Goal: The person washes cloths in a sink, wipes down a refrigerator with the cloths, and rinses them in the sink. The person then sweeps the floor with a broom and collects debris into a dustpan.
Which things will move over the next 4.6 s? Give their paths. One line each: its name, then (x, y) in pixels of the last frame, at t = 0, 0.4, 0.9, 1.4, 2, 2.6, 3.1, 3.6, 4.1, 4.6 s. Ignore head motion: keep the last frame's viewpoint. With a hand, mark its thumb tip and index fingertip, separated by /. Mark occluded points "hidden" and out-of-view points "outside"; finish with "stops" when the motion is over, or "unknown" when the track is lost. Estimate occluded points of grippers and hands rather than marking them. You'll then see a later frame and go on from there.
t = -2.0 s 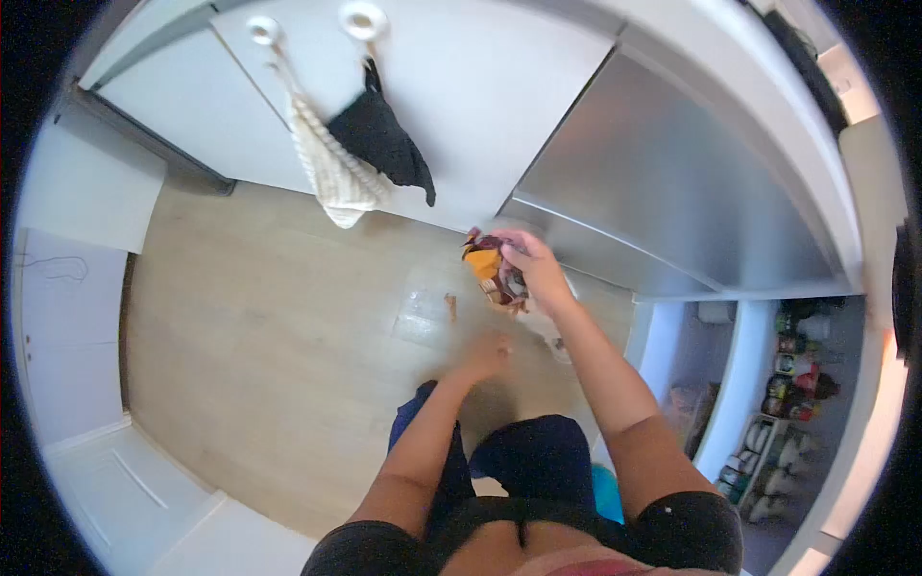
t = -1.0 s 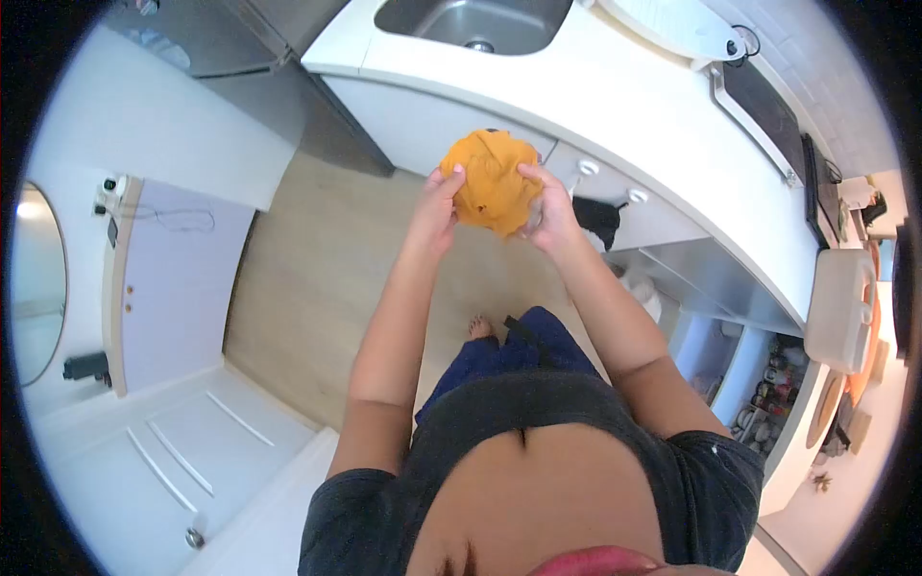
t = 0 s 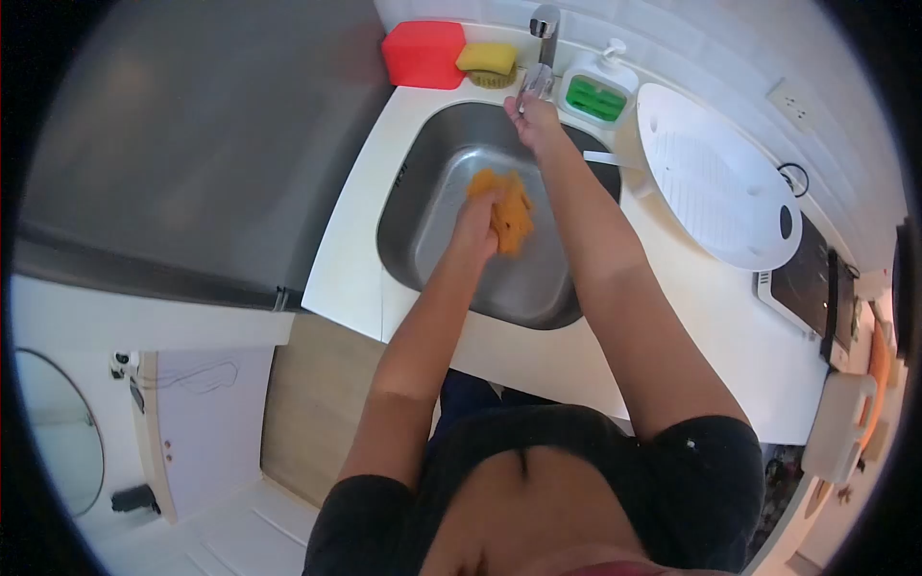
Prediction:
yellow and purple patterned cloth: (504, 210) (515, 163) (517, 174) (512, 165) (503, 185) (510, 185) (527, 170) (524, 151) (523, 178) (498, 183)
left hand: (500, 185)/(505, 182) (517, 135)/(522, 136) (518, 133)/(522, 125) (526, 146)/(529, 141) (523, 167)/(520, 158) (526, 157)/(527, 156) (527, 157)/(531, 144) (534, 154)/(533, 137) (527, 168)/(528, 164) (540, 168)/(545, 177)
right hand: (526, 91)/(522, 89) (532, 88)/(528, 84) (516, 115)/(506, 118) (510, 134)/(512, 129) (504, 143)/(500, 139) (513, 135)/(512, 132) (519, 115)/(519, 115) (543, 92)/(544, 115) (554, 158)/(523, 159) (474, 187)/(471, 177)

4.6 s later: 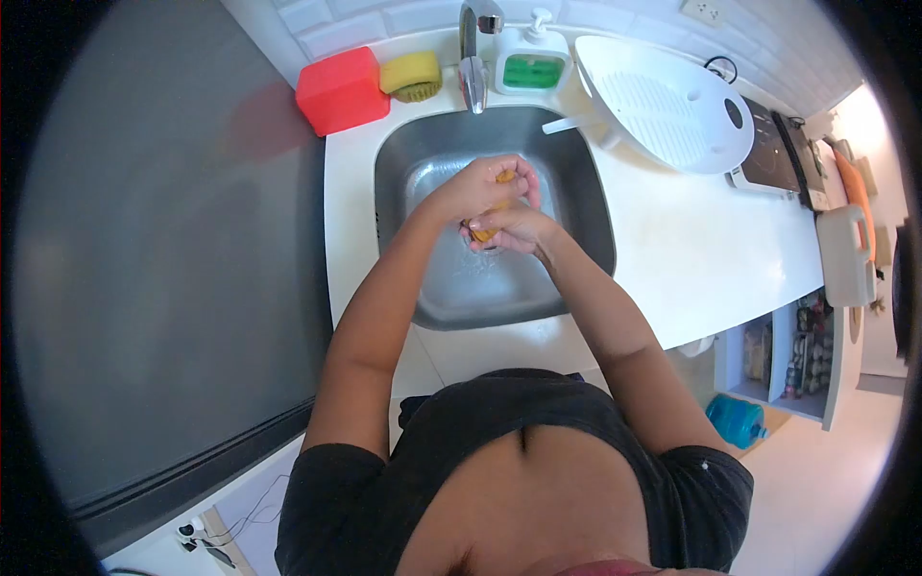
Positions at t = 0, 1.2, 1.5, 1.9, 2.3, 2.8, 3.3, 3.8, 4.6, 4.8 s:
yellow and purple patterned cloth: (493, 210) (483, 209) (491, 214) (498, 218) (492, 151) (447, 138) (412, 129) (397, 95) (346, 193) (423, 185)
yellow sponge with scrub brush: (411, 75) (411, 75) (411, 75) (413, 61) (416, 124) (440, 189) (439, 191) (441, 201) (453, 224) (455, 227)
left hand: (528, 181)/(533, 186) (496, 153)/(495, 161) (429, 74)/(419, 95) (414, 57)/(407, 83) (415, 130)/(395, 152) (436, 195)/(428, 204) (432, 199)/(425, 203) (432, 211)/(429, 215) (447, 233)/(445, 237) (451, 235)/(449, 238)
right hand: (471, 224)/(460, 213) (465, 211)/(469, 204) (491, 208)/(499, 200) (506, 218)/(512, 206) (498, 153)/(504, 132) (419, 51)/(421, 46) (419, 112)/(418, 112) (399, 99)/(403, 96) (359, 188)/(346, 198) (424, 177)/(406, 182)

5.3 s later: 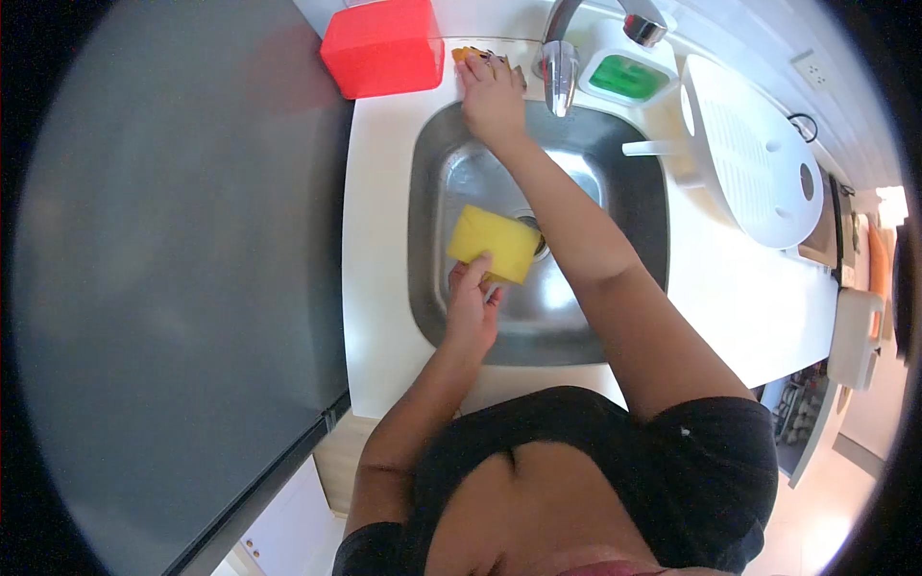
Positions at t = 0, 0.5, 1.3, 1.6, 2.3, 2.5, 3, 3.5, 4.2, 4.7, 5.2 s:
yellow and purple patterned cloth: (486, 63) (579, 137) (556, 56) (556, 62) (623, 111) (635, 121) outside (603, 212) (521, 200) (557, 188) (545, 201)
yellow sponge with scrub brush: (493, 243) (469, 105) (476, 40) (472, 37) (471, 46) stops
left hand: (484, 256)/(480, 253) (462, 118)/(460, 118) (493, 46)/(482, 54) (494, 49)/(490, 43) (438, 25)/(405, 5) (444, 26)/(415, 10) (450, 2)/(435, 9) (535, 258)/(514, 243) (542, 202)/(520, 183) (573, 165)/(562, 152) (556, 192)/(543, 177)
right hand: (473, 82)/(469, 59) (594, 144)/(593, 136) (569, 80)/(558, 60) (567, 83)/(557, 63) (632, 128)/(625, 105) (643, 138)/(634, 111) outside (632, 222)/(609, 204) (559, 105)/(539, 112) (554, 99)/(542, 100) (559, 138)/(565, 141)

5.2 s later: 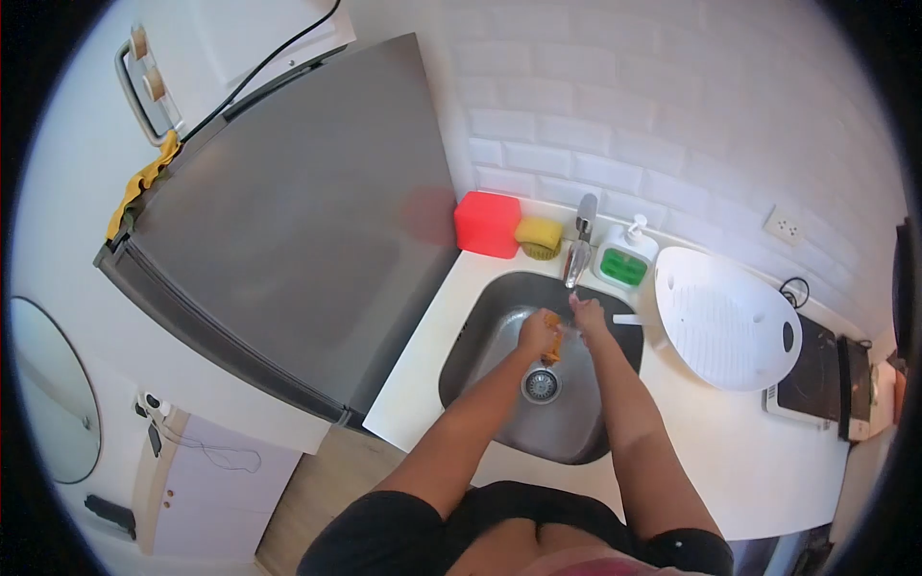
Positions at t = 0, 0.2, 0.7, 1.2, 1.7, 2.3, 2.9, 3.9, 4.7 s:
yellow and purple patterned cloth: (552, 337) (555, 356) (558, 379) (545, 400) (548, 393) (552, 383) (540, 342) (468, 267) (545, 470)
left hand: (560, 332)/(555, 322) (565, 349)/(557, 341) (583, 368)/(586, 364) (580, 359)/(577, 369) (574, 351)/(569, 360) (561, 349)/(567, 363) (506, 373)/(501, 369) (423, 331)/(425, 324) (568, 427)/(572, 423)
right hand: (569, 297)/(576, 303) (570, 334)/(547, 351) (548, 380)/(528, 372) (532, 389)/(534, 387) (537, 386)/(541, 375) (534, 395)/(538, 377) (535, 332)/(546, 324) (461, 271)/(463, 258) (522, 477)/(531, 455)

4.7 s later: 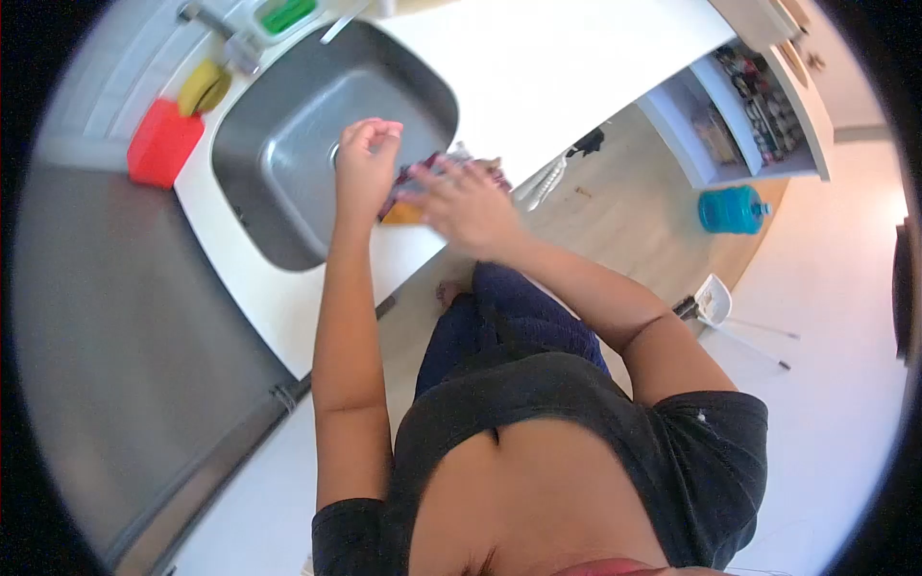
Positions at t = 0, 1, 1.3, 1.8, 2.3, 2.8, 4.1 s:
yellow and purple patterned cloth: (436, 187) (593, 43) (730, 86) (631, 16) (726, 24) (720, 17) (765, 159)
left hand: (393, 131)/(393, 126) (617, 37)/(613, 38) (672, 40)/(668, 41) (705, 20)/(701, 20) (732, 39)/(730, 40) (760, 70)/(759, 70) (759, 167)/(752, 156)
right hand: (429, 220)/(406, 195) (580, 39)/(577, 30) (736, 82)/(735, 83) (630, 21)/(624, 16) (723, 24)/(721, 14) (716, 11)/(712, 5) (768, 154)/(761, 151)

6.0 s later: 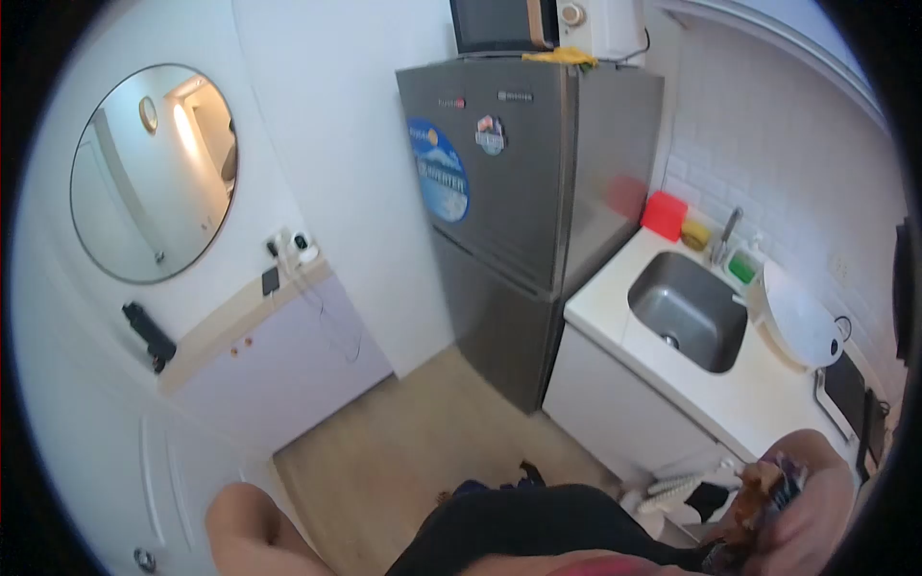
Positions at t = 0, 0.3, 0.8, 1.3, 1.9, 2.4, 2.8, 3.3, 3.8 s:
yellow and purple patterned cloth: (761, 500) (590, 279) (541, 23) (517, 61) (414, 72) (441, 72) (594, 118) (398, 87) (482, 164)
yellow and green cloth: (565, 58) (565, 58) (581, 59) (429, 18) (382, 49) (387, 74) (365, 142) (361, 188) (367, 217)
left hand: outside (368, 225)/(373, 217) (569, 59)/(570, 52) outside (372, 26)/(375, 28) (371, 59)/(376, 59) (355, 126)/(356, 127) (356, 179)/(357, 178) (364, 205)/(365, 206)
right hand: outside (584, 256)/(592, 258) outside (512, 45)/(529, 53) (390, 84)/(394, 81) (443, 75)/(440, 58) (587, 108)/(609, 106) (392, 103)/(394, 92) (480, 167)/(483, 157)

